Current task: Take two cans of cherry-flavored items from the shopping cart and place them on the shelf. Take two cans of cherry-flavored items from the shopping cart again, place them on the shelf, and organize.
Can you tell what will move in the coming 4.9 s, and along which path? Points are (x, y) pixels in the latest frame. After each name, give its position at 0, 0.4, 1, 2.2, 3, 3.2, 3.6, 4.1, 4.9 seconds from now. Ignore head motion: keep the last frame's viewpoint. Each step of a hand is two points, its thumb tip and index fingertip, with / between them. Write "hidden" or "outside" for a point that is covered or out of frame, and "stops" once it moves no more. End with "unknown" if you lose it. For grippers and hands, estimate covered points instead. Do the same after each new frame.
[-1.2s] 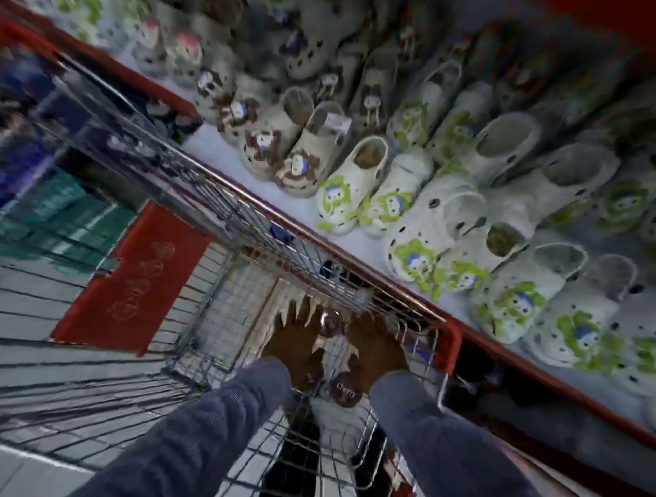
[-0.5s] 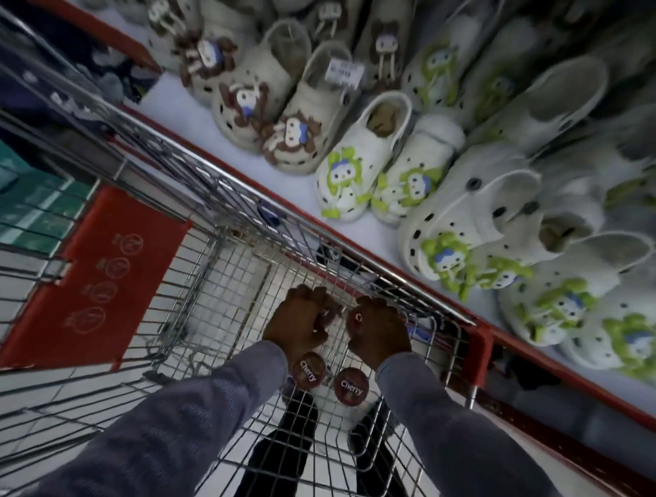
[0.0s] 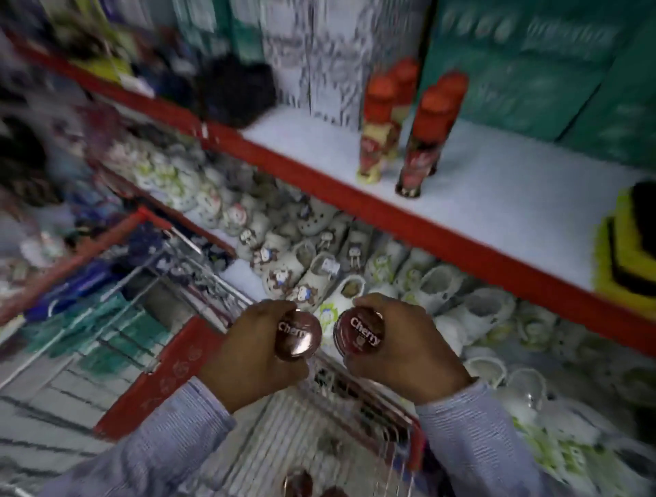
round Cherry shoe polish tin: (297, 334) (430, 216) (482, 179) hidden hidden (472, 180) (472, 180) (472, 180) (486, 180)
round Cherry shoe polish tin: (360, 331) (521, 213) (522, 188) hidden hidden (529, 198) (529, 198) (529, 198) (519, 192)
round Cherry shoe polish tin: (297, 484) hidden hidden hidden (302, 441) (303, 400) (388, 276) (482, 201) (464, 219)
round Cherry shoe polish tin: (333, 493) (333, 493) (333, 493) (333, 493) (336, 441) (351, 389) (468, 279) (521, 229) (512, 239)
left hand: (308, 367)/(300, 312) (440, 255)/(442, 191) (488, 195)/(472, 167) (311, 479)/(302, 434) (297, 473)/(298, 432) (311, 436)/(306, 387) (403, 318)/(409, 248) (498, 214)/(479, 169) (498, 182)/(484, 181)
right hand: (346, 365)/(349, 312) (497, 243)/(515, 183) (518, 205)/(542, 180) outside/(334, 447) (314, 465)/(335, 433) (332, 420)/(351, 373) (448, 314)/(463, 250) (512, 239)/(541, 196) (525, 197)/(511, 197)

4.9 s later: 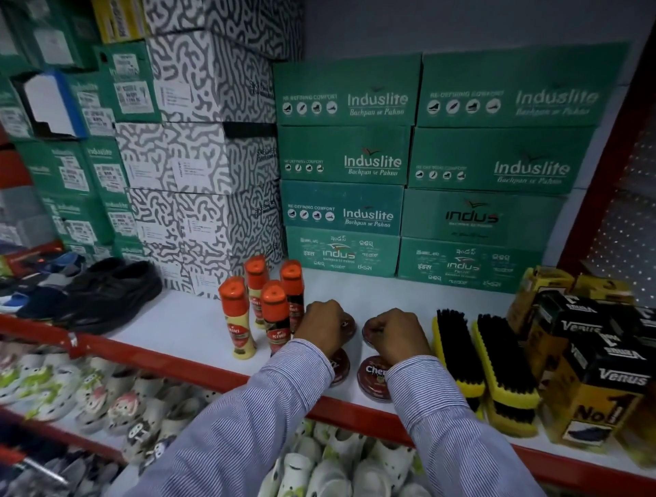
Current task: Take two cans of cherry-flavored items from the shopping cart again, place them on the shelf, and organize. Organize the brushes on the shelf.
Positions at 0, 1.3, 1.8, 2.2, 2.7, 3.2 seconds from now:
round Cherry shoe polish tin: (337, 366) (329, 358) (331, 356) (331, 354) (317, 351) (317, 351)
round Cherry shoe polish tin: (376, 377) (369, 368) (368, 367) (369, 367) (388, 377) (388, 377)
left hand: (352, 328)/(344, 327) (347, 362)/(331, 367) (346, 363)/(336, 364) (347, 363)/(338, 363) (379, 356)/(381, 316) (452, 389)/(475, 356)
right hand: (373, 338)/(365, 340) (363, 380)/(357, 366) (361, 379)/(356, 364) (363, 378)/(359, 365) (442, 350)/(437, 315) (516, 396)/(497, 347)

